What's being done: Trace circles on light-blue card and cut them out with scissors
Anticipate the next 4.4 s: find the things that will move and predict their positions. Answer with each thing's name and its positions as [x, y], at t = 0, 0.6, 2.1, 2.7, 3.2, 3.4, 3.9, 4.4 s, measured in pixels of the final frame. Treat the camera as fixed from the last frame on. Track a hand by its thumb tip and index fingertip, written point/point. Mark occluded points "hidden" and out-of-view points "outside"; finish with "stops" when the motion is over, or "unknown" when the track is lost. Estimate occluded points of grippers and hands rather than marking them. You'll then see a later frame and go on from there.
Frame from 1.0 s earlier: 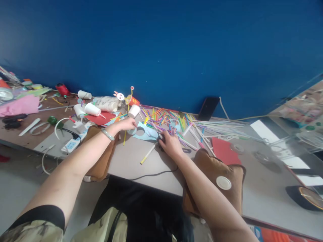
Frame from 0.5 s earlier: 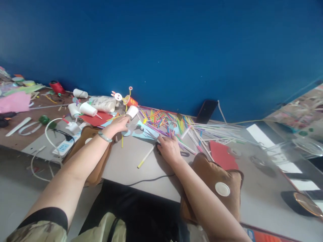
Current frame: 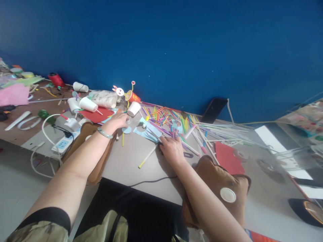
light-blue card with traced circles: [149, 131] [149, 131] [149, 131] [154, 129] [154, 131] [153, 131] [159, 125] [162, 127]
black-handled scissors: [158, 139] [158, 139] [158, 140] [159, 140] [167, 137] [171, 135] [178, 134] [178, 134]
left hand: [126, 127]/[127, 122] [128, 126]/[129, 123] [133, 130]/[129, 124] [146, 134]/[144, 131] [143, 133]/[143, 132] [142, 132]/[143, 133] [149, 130]/[149, 127] [152, 122]/[150, 122]
right hand: [162, 144]/[161, 141] [162, 144]/[161, 141] [162, 145]/[161, 142] [162, 145]/[161, 142] [164, 138]/[164, 133] [168, 134]/[171, 128] [171, 132]/[179, 127] [169, 133]/[177, 131]

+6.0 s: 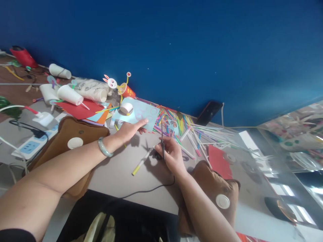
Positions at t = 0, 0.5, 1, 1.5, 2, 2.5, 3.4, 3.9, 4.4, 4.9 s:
light-blue card with traced circles: [139, 114] [142, 115] [143, 116] [143, 116] [143, 117] [143, 116] [144, 115] [145, 116] stops
left hand: [148, 119]/[145, 128] [150, 124]/[147, 130] [151, 125]/[148, 131] [152, 125]/[147, 133] [152, 125]/[147, 131] [151, 125]/[148, 131] [152, 124]/[147, 128] [152, 127]/[148, 129] stops
right hand: [154, 145]/[161, 140] [151, 148]/[156, 144] stops

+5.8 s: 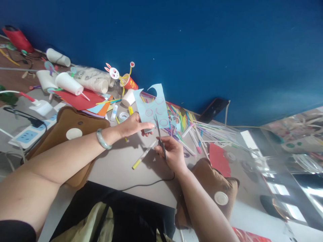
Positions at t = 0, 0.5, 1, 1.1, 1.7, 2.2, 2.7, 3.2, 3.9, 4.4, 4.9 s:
light-blue card with traced circles: [152, 109] [154, 109] [163, 109] [164, 109] [162, 112] [164, 110] [167, 112] [167, 113] [168, 115] [169, 122] [168, 123]

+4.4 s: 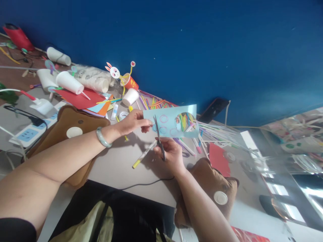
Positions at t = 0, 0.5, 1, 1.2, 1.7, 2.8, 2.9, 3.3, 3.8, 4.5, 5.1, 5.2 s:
light-blue card with traced circles: [170, 122] [169, 122] [170, 126] [170, 127] [170, 129] [169, 132] [169, 132] [169, 131] [167, 125] [160, 122] [161, 127] [161, 127]
left hand: [153, 123]/[150, 127] [155, 125]/[150, 130] [154, 126]/[149, 130] [154, 126]/[149, 130] [154, 125]/[150, 127] [156, 126]/[150, 129] [155, 126]/[150, 129] [155, 126]/[150, 129] [156, 120]/[151, 123] [150, 124]/[148, 127] [150, 128]/[145, 132] [150, 128]/[145, 132]

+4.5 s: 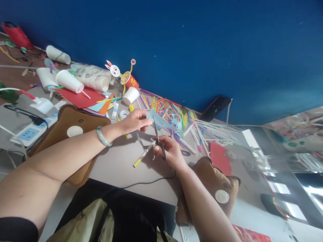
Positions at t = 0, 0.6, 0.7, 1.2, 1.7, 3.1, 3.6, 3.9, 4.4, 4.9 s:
light-blue card with traced circles: [161, 121] [162, 126] [162, 126] [162, 126] [162, 129] [159, 124] stops
left hand: [151, 123]/[149, 126] [151, 127]/[146, 131] [151, 127]/[146, 131] [152, 127]/[147, 132] [153, 129]/[146, 133] [154, 127]/[147, 131] [153, 127]/[146, 128] [155, 126]/[149, 131] stops

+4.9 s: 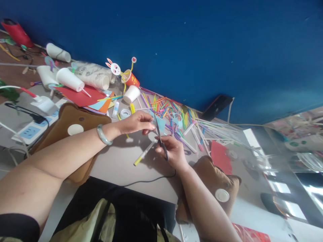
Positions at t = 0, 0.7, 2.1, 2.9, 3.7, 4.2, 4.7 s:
light-blue card with traced circles: [160, 124] [159, 124] [160, 126] [159, 124] [157, 119] [158, 115] [158, 118]
left hand: [156, 127]/[149, 132] [154, 128]/[151, 132] [156, 130]/[152, 134] [154, 130]/[150, 133] [152, 128]/[146, 130] [151, 126]/[145, 127] [151, 125]/[144, 126]

